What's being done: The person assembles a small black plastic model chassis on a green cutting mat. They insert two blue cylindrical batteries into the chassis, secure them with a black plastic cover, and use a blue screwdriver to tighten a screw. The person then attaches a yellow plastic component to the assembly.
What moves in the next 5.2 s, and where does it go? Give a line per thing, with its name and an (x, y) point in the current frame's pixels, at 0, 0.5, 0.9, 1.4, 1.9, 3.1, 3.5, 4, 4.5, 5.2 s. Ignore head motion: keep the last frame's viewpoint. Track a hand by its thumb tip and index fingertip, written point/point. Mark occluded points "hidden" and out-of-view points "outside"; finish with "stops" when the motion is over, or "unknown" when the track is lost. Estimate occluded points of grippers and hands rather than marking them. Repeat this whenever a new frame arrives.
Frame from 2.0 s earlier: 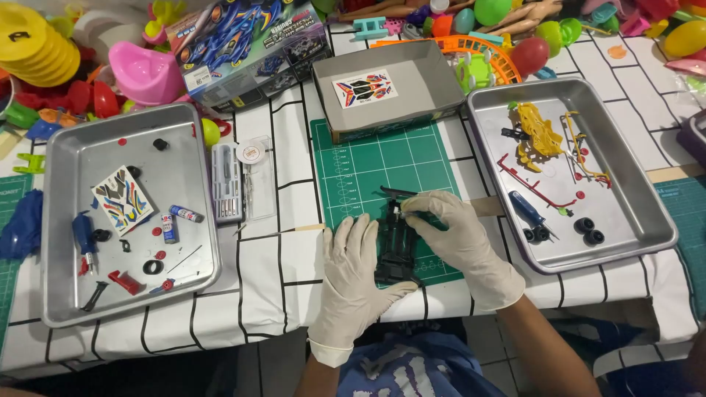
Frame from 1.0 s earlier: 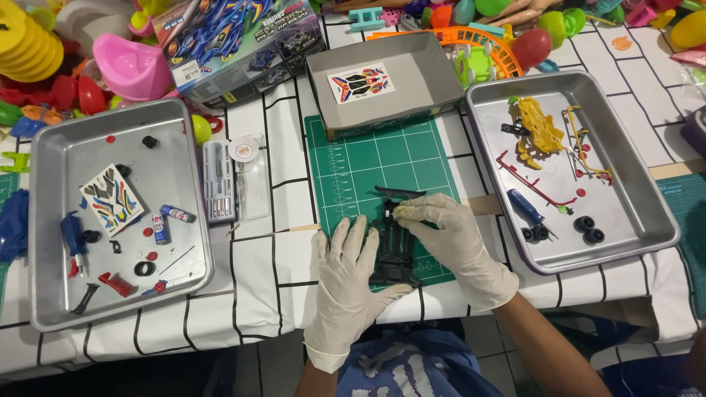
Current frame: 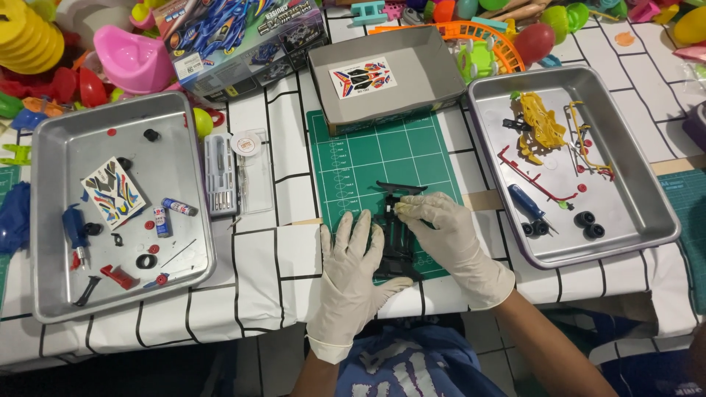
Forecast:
left hand: (415, 283)/(379, 227) (415, 284)/(378, 227) (413, 283)/(381, 231) (409, 278)/(384, 236) (409, 279)/(386, 237) (404, 284)/(382, 235) (399, 267)/(385, 239) (394, 254)/(392, 252) stops
right hand: (399, 216)/(402, 211) (401, 216)/(397, 211) (416, 216)/(404, 202) (432, 213)/(418, 196) (460, 214)/(443, 203) (404, 254)/(401, 244) (405, 254)/(400, 247) (407, 257)/(401, 249) (405, 261)/(399, 251) (405, 264)/(400, 257)

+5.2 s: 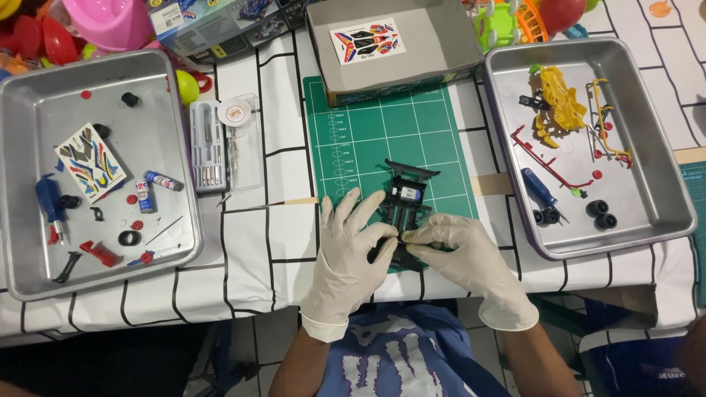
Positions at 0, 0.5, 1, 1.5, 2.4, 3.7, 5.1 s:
blue cylindrical battery: (145, 196) (145, 196) (145, 196) (145, 196) (151, 221) (425, 216) (412, 219)
left hand: (397, 241)/(394, 237) (397, 241)/(396, 231) (401, 244)/(399, 233) (197, 235)/(164, 222) (158, 243)/(146, 234) (416, 271)/(385, 235) (411, 269)/(387, 239)
right hand: (410, 252)/(406, 244) (418, 257)/(412, 251) (429, 249)/(417, 244) (429, 255)/(415, 243) (463, 238)/(457, 231) (420, 229)/(423, 227) (419, 235)/(419, 233)

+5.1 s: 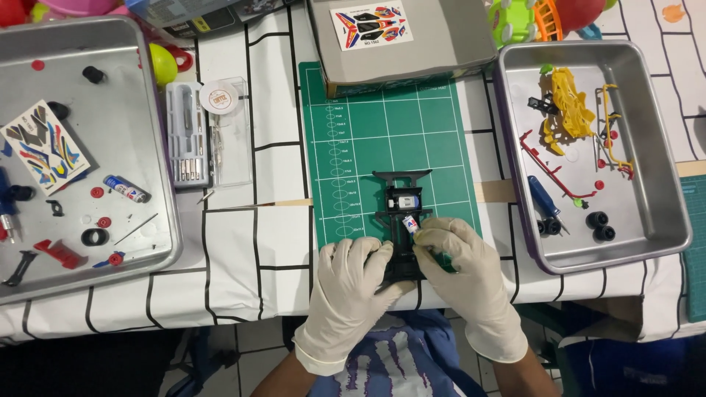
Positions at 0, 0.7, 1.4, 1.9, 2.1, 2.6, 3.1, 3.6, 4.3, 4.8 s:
blue cylindrical battery: (127, 189) (127, 189) (127, 189) (127, 189) (127, 189) (127, 189) (127, 189) (115, 178) (90, 223) (383, 354)
left hand: (409, 280)/(385, 248) (407, 280)/(384, 249) (409, 280)/(384, 248) (414, 278)/(386, 247) (417, 278)/(387, 250) (417, 290)/(387, 250) (112, 193)/(114, 217) (120, 180)/(99, 179) (78, 223)/(98, 194) (367, 333)/(385, 344)
right hand: (420, 245)/(421, 244) (417, 234)/(408, 198) (413, 234)/(409, 207) (413, 239)/(409, 227) (412, 239)/(409, 236) (438, 235)/(430, 218) (447, 249)/(449, 223) (452, 249)/(450, 224) (449, 253)/(450, 229) (437, 343)/(436, 325)

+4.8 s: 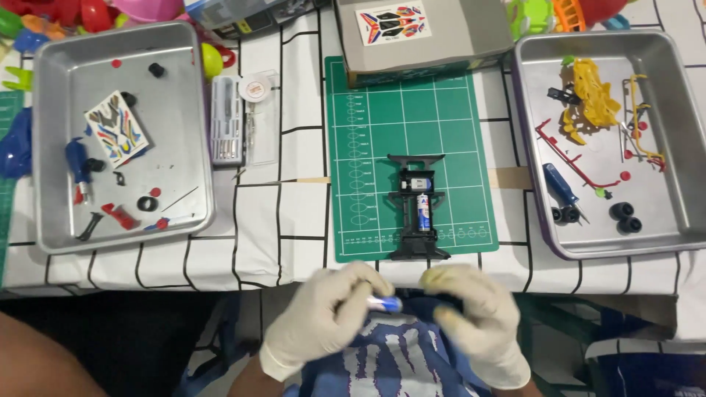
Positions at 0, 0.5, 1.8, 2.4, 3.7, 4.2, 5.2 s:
blue cylindrical battery: (382, 303) (414, 288) (427, 198) (413, 209) (412, 219) (410, 211) (404, 202)
left hand: (369, 287)/(386, 299) (405, 272)/(409, 259) (409, 243)/(400, 224) (409, 245)/(398, 229) (385, 231)/(387, 242) (398, 235)/(396, 229) (390, 233)/(393, 232)
right hand: (436, 303)/(435, 285) (426, 311)/(430, 297) (422, 202)/(427, 182) (414, 202)/(420, 191) (408, 223)/(407, 205) (415, 224)/(407, 211) (405, 213)/(400, 209)

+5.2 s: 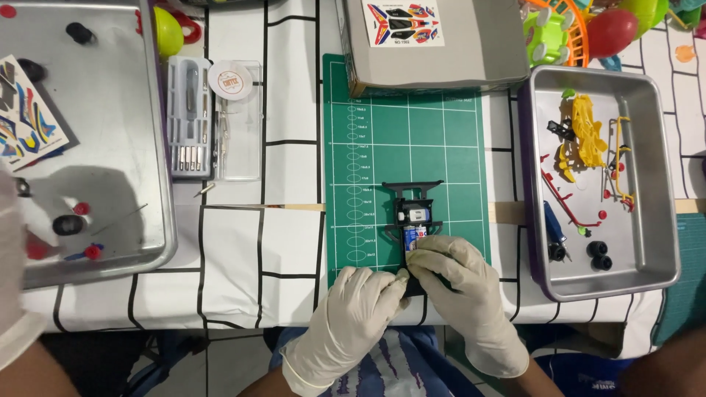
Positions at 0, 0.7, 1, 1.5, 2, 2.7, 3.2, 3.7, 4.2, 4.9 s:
black plastic model chassis: (414, 236) (426, 250) (412, 244) (404, 255) (411, 271) (420, 290) (408, 286) stops
blue cylindrical battery: (421, 235) (430, 251) (419, 249) (405, 241) (413, 261) (425, 281) (410, 277) stops
blue cylindrical battery: (410, 244) (421, 256) (412, 258) (412, 259) (421, 275) (417, 283) (402, 272) (395, 274) (399, 275) (400, 279)
blue-handled screwdriver: (554, 225) (554, 225) (554, 225) (554, 225) (554, 225) (554, 225) (552, 224) (663, 275) (486, 271) (482, 271)
left hand: (398, 284)/(400, 281) (382, 269)/(424, 257) (401, 268)/(440, 238) (416, 279)/(391, 243) (430, 283)/(402, 264) (437, 299)/(429, 292) (414, 266)/(410, 287) (418, 278)/(411, 273) (421, 279)/(405, 292) (424, 277)/(416, 285)
right hand: (412, 258)/(411, 258) (441, 288)/(461, 259) (421, 291)/(459, 247) (449, 276)/(466, 227) (431, 247)/(441, 240) (476, 265)/(465, 229) (562, 226)/(564, 219) (657, 276)/(653, 233) (491, 274)/(468, 259) (473, 267)/(451, 262)

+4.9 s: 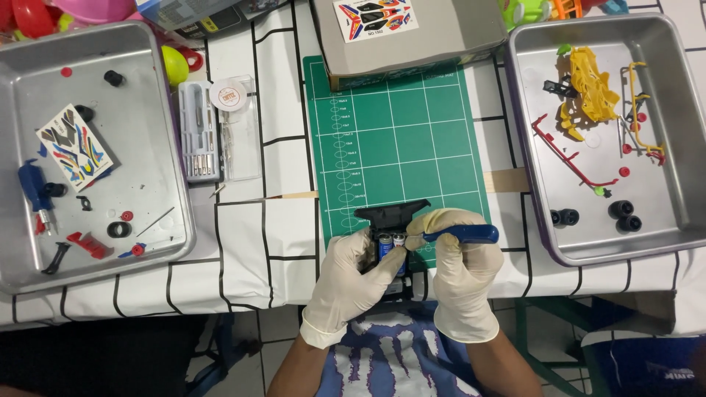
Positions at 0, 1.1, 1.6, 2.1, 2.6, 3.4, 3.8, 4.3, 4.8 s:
right hand: (440, 227)/(425, 228) (435, 233)/(419, 231) (444, 232)/(425, 228) (445, 246)/(433, 234) (444, 246)/(432, 234) (443, 248)/(431, 235) (447, 244)/(433, 232) (445, 247)/(433, 235) (442, 248)/(431, 237)

